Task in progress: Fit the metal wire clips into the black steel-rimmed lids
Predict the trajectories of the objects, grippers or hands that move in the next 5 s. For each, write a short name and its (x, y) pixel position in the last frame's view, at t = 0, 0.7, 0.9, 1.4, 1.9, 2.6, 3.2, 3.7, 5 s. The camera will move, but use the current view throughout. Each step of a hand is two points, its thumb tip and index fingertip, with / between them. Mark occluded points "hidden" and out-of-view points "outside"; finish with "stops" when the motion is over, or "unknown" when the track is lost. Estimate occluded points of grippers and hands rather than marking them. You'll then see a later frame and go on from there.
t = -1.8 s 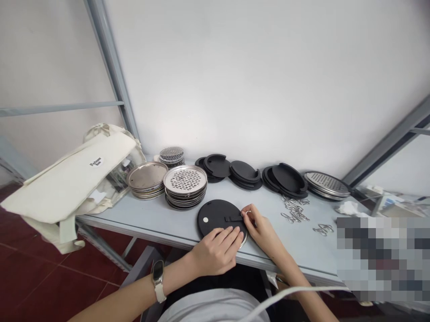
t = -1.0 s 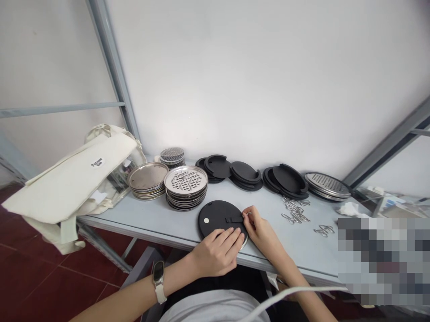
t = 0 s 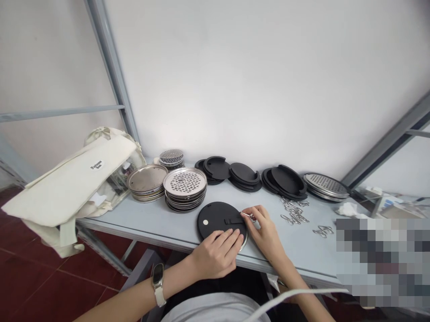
right hand: (246, 214)/(243, 215) (245, 215)/(241, 216) (245, 215)/(241, 217) (245, 215)/(242, 214) (243, 218)/(241, 220) (245, 222)/(245, 221) (244, 221)/(243, 218) (245, 223)/(243, 221) (247, 214)/(245, 216)

